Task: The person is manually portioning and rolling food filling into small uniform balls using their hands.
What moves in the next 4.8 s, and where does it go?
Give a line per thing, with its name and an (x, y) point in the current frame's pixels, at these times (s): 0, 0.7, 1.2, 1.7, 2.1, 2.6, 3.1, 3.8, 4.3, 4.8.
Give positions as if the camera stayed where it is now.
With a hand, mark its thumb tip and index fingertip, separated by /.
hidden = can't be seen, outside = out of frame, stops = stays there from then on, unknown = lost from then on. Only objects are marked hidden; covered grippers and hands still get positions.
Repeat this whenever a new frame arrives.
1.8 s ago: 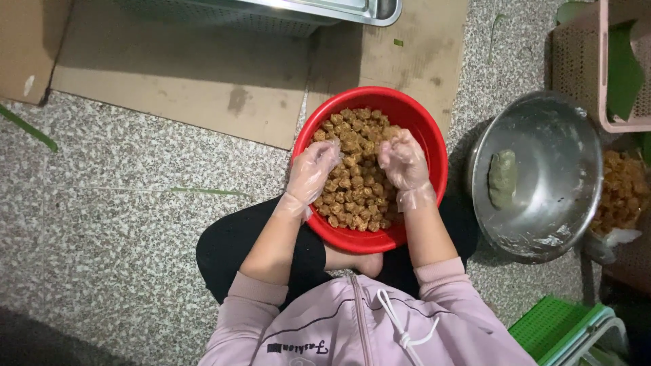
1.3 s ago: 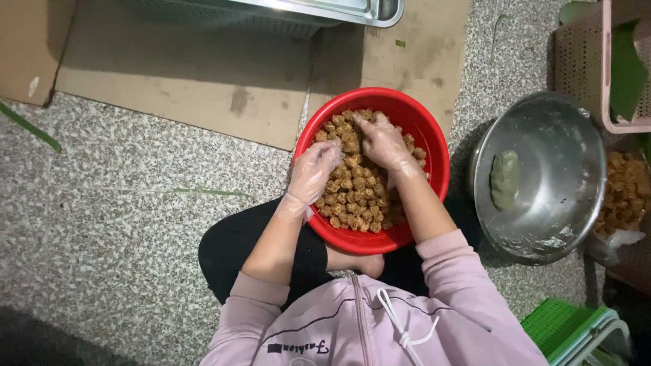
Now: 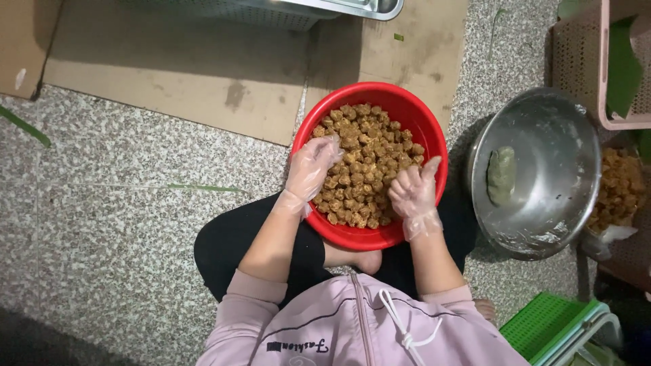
brown filling ball: (413, 178) (418, 180) (408, 169) (407, 173) (418, 177) (417, 179) (400, 161) hidden hidden hidden
left hand: (333, 145)/(335, 142) (330, 145)/(331, 141) (331, 145)/(331, 140) (329, 143)/(331, 140) (331, 144)/(332, 142) (329, 146)/(330, 142) (324, 139)/(324, 134) stops
right hand: (441, 159)/(421, 188) (447, 158)/(425, 187) (419, 166)/(414, 141) (416, 169)/(403, 143) (440, 155)/(428, 186) (442, 159)/(422, 187) (393, 162)/(390, 148) (350, 140)/(339, 126) (411, 144)/(398, 140) (417, 146)/(410, 179)

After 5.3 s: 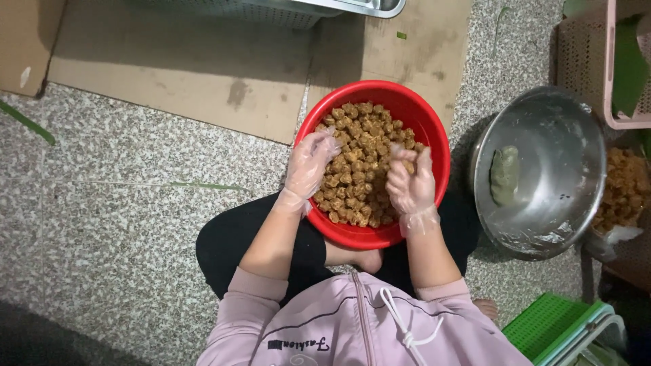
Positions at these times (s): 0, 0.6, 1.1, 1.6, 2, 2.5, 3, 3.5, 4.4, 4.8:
brown filling ball: (409, 167) (399, 172) (394, 168) (421, 174) hidden hidden hidden hidden hidden hidden
brown filling ball: hidden hidden hidden hidden hidden (366, 140) (414, 159) (410, 169) (397, 171) (417, 168)
left hand: (334, 136)/(332, 133) (332, 138)/(330, 134) (331, 138)/(330, 134) (314, 134)/(321, 128) (318, 128)/(318, 120) (320, 129)/(319, 123) (321, 130)/(322, 124) (318, 132)/(319, 127) (318, 132)/(319, 127) (310, 130)/(316, 125)
right hand: (431, 148)/(402, 155) (407, 165)/(396, 152) (405, 166)/(394, 152) (418, 162)/(417, 176) (344, 150)/(345, 138) (364, 148)/(362, 129) (425, 149)/(417, 181) (438, 152)/(415, 184) (405, 168)/(389, 153) (433, 156)/(416, 184)

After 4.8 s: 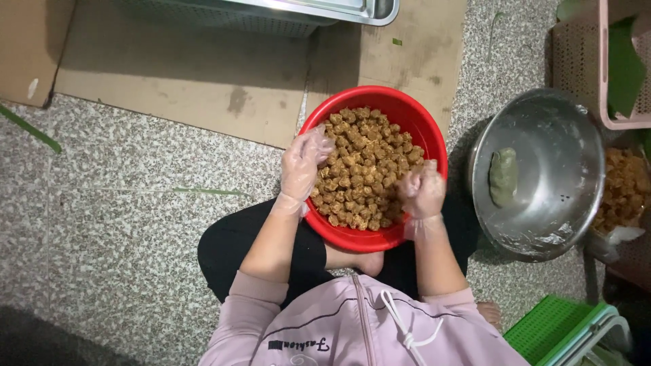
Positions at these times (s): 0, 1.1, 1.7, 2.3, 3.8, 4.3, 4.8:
brown filling ball: hidden (376, 154) (387, 168) (395, 170) (414, 178) hidden hidden
left hand: (312, 137)/(317, 132) (310, 132)/(314, 129) (305, 134)/(309, 129) (305, 135)/(310, 129) (301, 126)/(310, 127) (289, 129)/(292, 122) (294, 130)/(300, 128)
right hand: (434, 160)/(417, 188) (379, 154)/(369, 134) (404, 152)/(398, 184) (415, 155)/(402, 182) (409, 162)/(409, 182) (314, 148)/(320, 135) (384, 150)/(366, 142)

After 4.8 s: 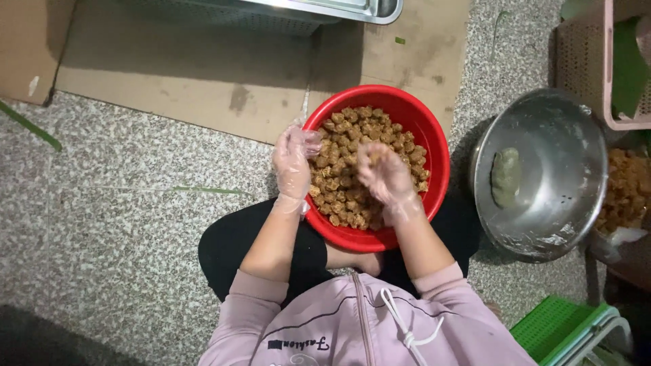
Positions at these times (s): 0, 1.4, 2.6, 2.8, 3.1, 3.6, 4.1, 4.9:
brown filling ball: (375, 158) (394, 174) (391, 187) (384, 188) (405, 178) (427, 173) hidden hidden
left hand: (296, 129)/(301, 127) (298, 126)/(307, 125) (304, 125)/(316, 127) (299, 127)/(314, 125) (301, 126)/(314, 124) (303, 127)/(315, 128) (304, 125)/(317, 128) (302, 125)/(309, 123)
right hand: (385, 150)/(368, 142) (410, 161)/(405, 192) (401, 181)/(386, 180) (385, 191)/(374, 177) (422, 161)/(412, 188) (448, 163)/(433, 168) (375, 165)/(380, 142) (406, 153)/(399, 150)

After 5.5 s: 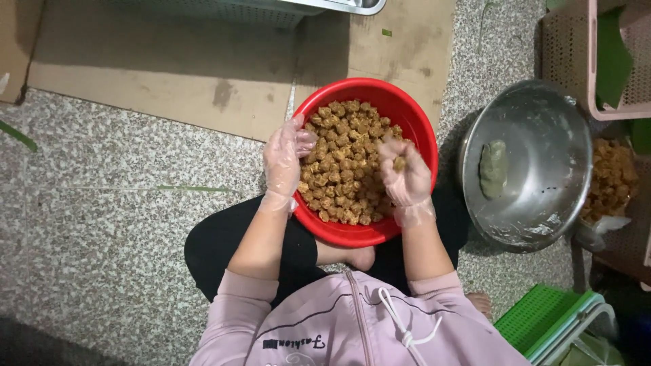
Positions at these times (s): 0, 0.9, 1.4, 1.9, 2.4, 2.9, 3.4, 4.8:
brown filling ball: hidden hidden hidden hidden (357, 129) (386, 156) (396, 153) (402, 155)
left hand: (292, 119)/(301, 119) (285, 120)/(298, 123) (273, 121)/(291, 122) (277, 125)/(289, 124) (282, 121)/(292, 119) (283, 124)/(297, 116) (285, 122)/(300, 120) (295, 121)/(304, 122)
right hand: (413, 148)/(403, 153) (434, 144)/(411, 169) (418, 150)/(408, 146) (320, 127)/(329, 101) (360, 126)/(352, 109) (404, 135)/(394, 169) (422, 137)/(397, 145) (423, 138)/(400, 165)

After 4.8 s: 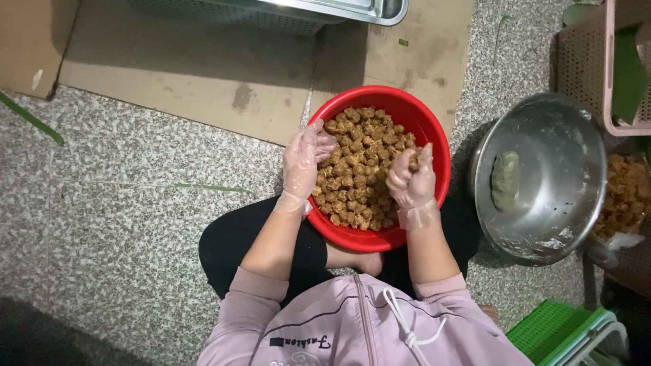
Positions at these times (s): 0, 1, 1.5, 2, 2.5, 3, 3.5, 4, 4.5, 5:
brown filling ball: hidden hidden hidden (381, 169) (368, 168) (360, 165) (388, 169) (397, 168) (397, 170) (402, 169)
left hand: (311, 126)/(320, 127) (297, 123)/(303, 122) (296, 123)/(304, 124) (294, 126)/(303, 123) (346, 154)/(347, 146) (367, 176)/(363, 160) (346, 152)/(351, 150) (344, 151)/(347, 150) (341, 149)/(343, 147) (340, 149)/(342, 148)
right hand: (436, 147)/(412, 173) (381, 149)/(377, 137) (331, 134)/(333, 127) (385, 156)/(368, 141) (365, 184)/(364, 136) (348, 178)/(355, 143) (395, 163)/(388, 147) (414, 150)/(404, 181) stops

